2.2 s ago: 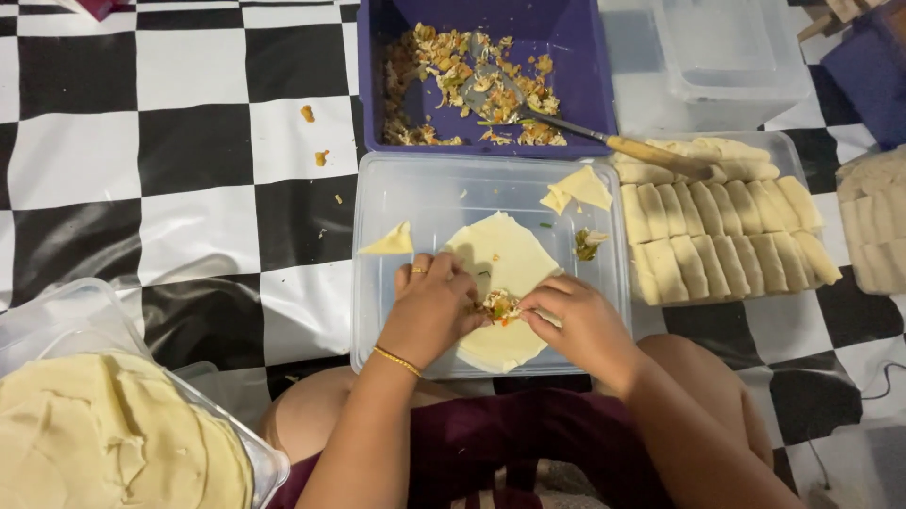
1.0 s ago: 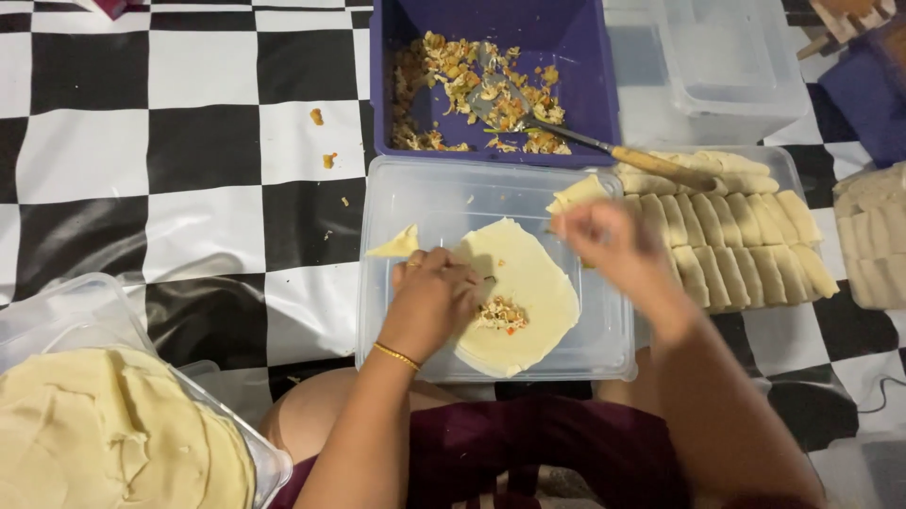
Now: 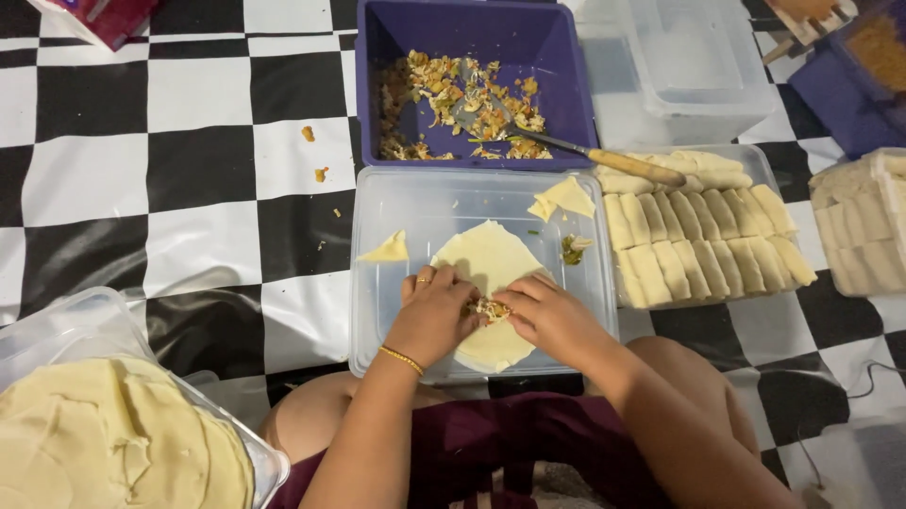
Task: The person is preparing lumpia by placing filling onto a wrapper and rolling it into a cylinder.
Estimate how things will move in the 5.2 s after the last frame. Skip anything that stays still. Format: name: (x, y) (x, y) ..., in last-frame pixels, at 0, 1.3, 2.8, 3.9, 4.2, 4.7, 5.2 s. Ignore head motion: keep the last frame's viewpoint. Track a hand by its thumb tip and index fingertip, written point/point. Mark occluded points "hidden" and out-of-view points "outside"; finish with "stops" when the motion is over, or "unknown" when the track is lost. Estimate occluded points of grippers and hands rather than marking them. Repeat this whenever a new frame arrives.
pale yellow lumpia wrapper: (490, 286) (502, 304) (524, 309) (509, 292) (508, 290) (508, 275) (509, 257)
left hand: (477, 324)/(473, 303) (450, 319)/(446, 309) (497, 356)/(498, 327) (480, 336)/(486, 311) (484, 324)/(483, 301) (483, 317)/(479, 292) (493, 275)/(485, 267)
right hand: (510, 320)/(503, 301) (533, 307)/(523, 303) (560, 336)/(563, 333) (504, 341)/(502, 301) (500, 339)/(500, 307) (506, 316)/(499, 298) (514, 277)/(501, 269)

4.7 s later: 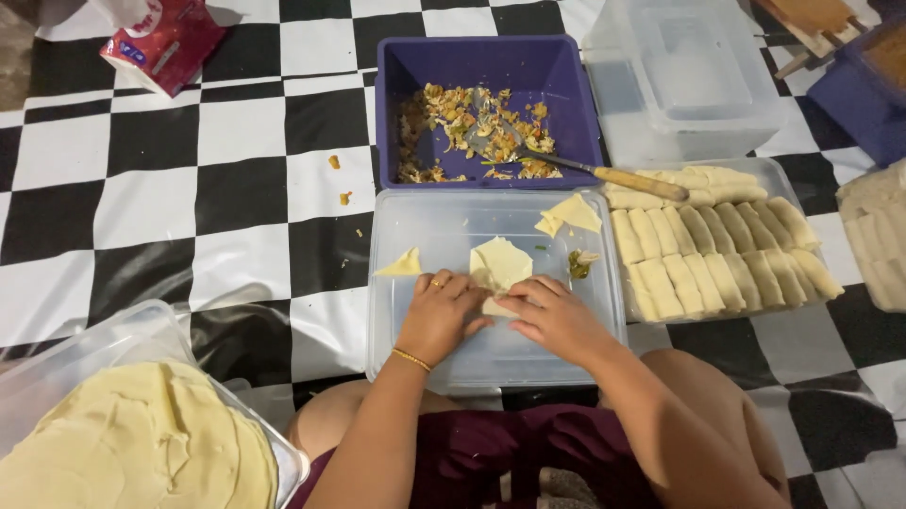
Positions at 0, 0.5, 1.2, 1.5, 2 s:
pale yellow lumpia wrapper: (500, 277) (497, 266) (498, 249) (503, 245) (530, 308)
left hand: (488, 322)/(483, 299) (495, 282)/(488, 275) (481, 237)/(469, 229) (487, 261)/(488, 241) (492, 279)/(538, 282)
right hand: (508, 321)/(501, 304) (514, 283)/(503, 276) (513, 238)/(512, 235) (522, 254)/(510, 235) (541, 277)/(530, 260)

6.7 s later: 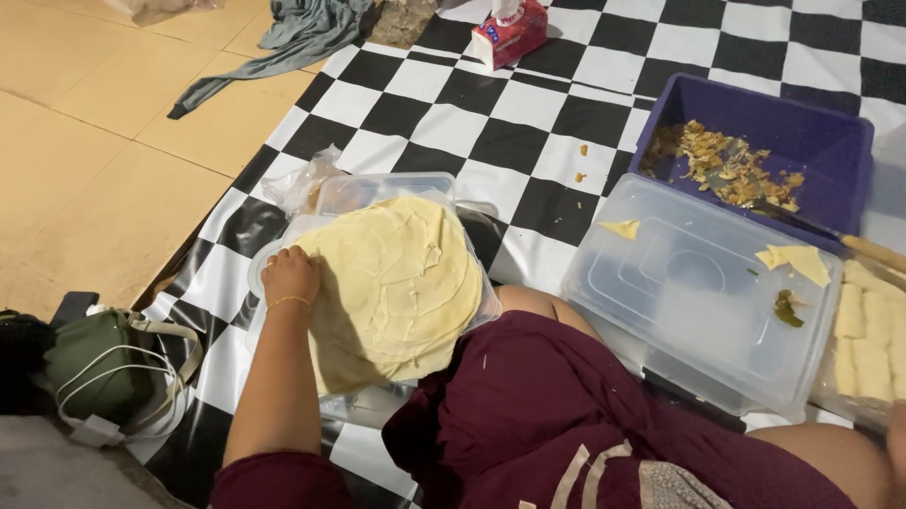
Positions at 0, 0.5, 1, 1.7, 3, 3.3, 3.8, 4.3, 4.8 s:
pale yellow lumpia wrapper: (361, 311) (367, 302) (392, 309) (620, 398) (712, 293) stops
metal spatula with wooden handle: (828, 233) (828, 233) (828, 233) (828, 233) (828, 233) (834, 245) (787, 226) (794, 229) (868, 264)
portion of chicken and carrot filling: hidden hidden hidden hidden hidden hidden (694, 179) (704, 165) (734, 186)
left hand: (313, 260)/(300, 264) (330, 251)/(327, 259) (365, 278)/(379, 286) (623, 372)/(615, 379) (673, 415)/(654, 364) (724, 254)/(723, 232) (665, 225)/(669, 217) (656, 222)/(659, 218) (657, 217)/(664, 210)

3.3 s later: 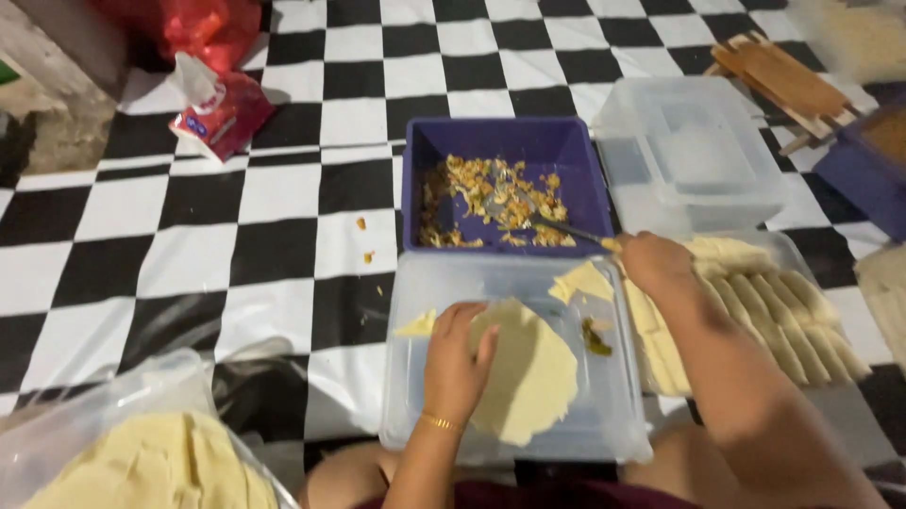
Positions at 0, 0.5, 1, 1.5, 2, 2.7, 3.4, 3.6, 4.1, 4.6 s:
metal spatula with wooden handle: (587, 236) (549, 230) (554, 232) (611, 259) (648, 349) (591, 234) (571, 234) stops
portion of chicken and carrot filling: hidden (453, 228) (455, 212) (483, 237) (518, 339) (498, 367) (504, 376) (502, 378) (504, 380) (510, 383)
left hand: (495, 334)/(485, 309) (435, 310)/(435, 298) (425, 309)/(427, 302) (421, 309)/(426, 296) (505, 374)/(501, 366) (455, 352)/(455, 350) (489, 391)/(486, 376) (483, 380)/(478, 374) (474, 421)/(466, 411) (489, 462)/(489, 446)
right hand: (628, 251)/(624, 249) (590, 235)/(580, 217) (609, 252)/(602, 233) (707, 287)/(703, 263) (780, 377)/(754, 348) (654, 262)/(656, 252) (507, 392)/(501, 370) (522, 375)/(510, 362) (539, 386)/(531, 378) (552, 377)/(545, 373)

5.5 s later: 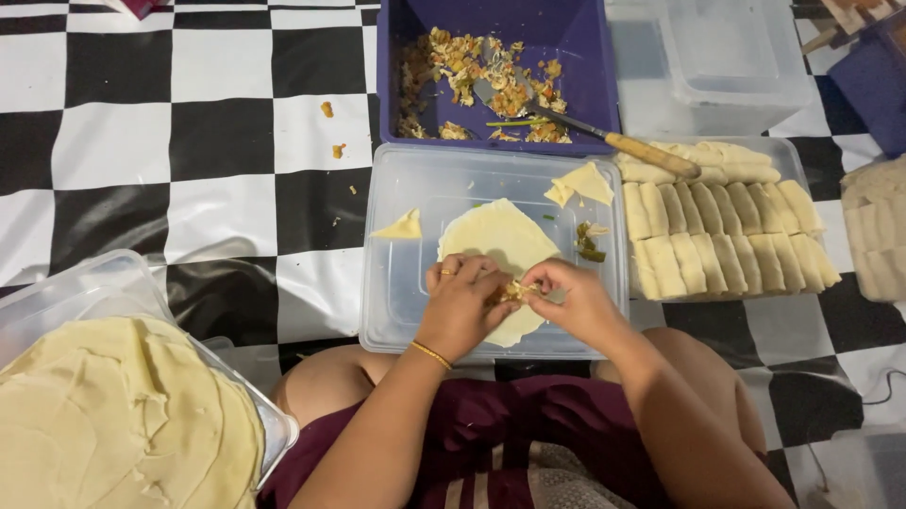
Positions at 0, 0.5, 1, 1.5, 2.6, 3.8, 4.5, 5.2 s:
pale yellow lumpia wrapper: (500, 266) (500, 266) (498, 260) (500, 254) (500, 253) (499, 253) (500, 243) (498, 229)
left hand: (510, 310)/(507, 282) (488, 378)/(486, 363) (485, 319)/(484, 315) (467, 281)/(465, 275) (491, 312)/(484, 300) (492, 315)/(482, 280) (490, 293)/(480, 266) (478, 256)/(473, 237)
right hand: (526, 300)/(526, 285) (540, 106)/(533, 57) (518, 332)/(520, 318) (483, 302)/(476, 283) (525, 282)/(518, 281) (506, 299)/(511, 276) (512, 285)/(513, 271) (517, 252)/(509, 229)

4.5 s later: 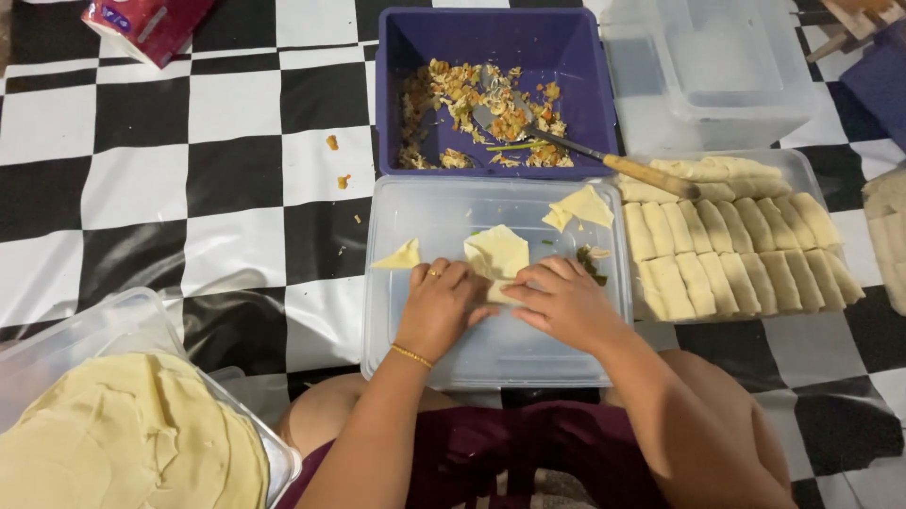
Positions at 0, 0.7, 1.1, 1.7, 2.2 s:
pale yellow lumpia wrapper: (497, 266) (496, 253) (504, 233) (516, 285) (526, 320)
left hand: (490, 315)/(480, 289) (477, 278)/(472, 260) (480, 241)/(485, 227) (485, 277)/(529, 265) (455, 326)/(544, 296)
right hand: (510, 307)/(510, 293) (516, 273)/(506, 250) (528, 223)/(515, 227) (527, 258)/(517, 233) (514, 371)/(542, 296)

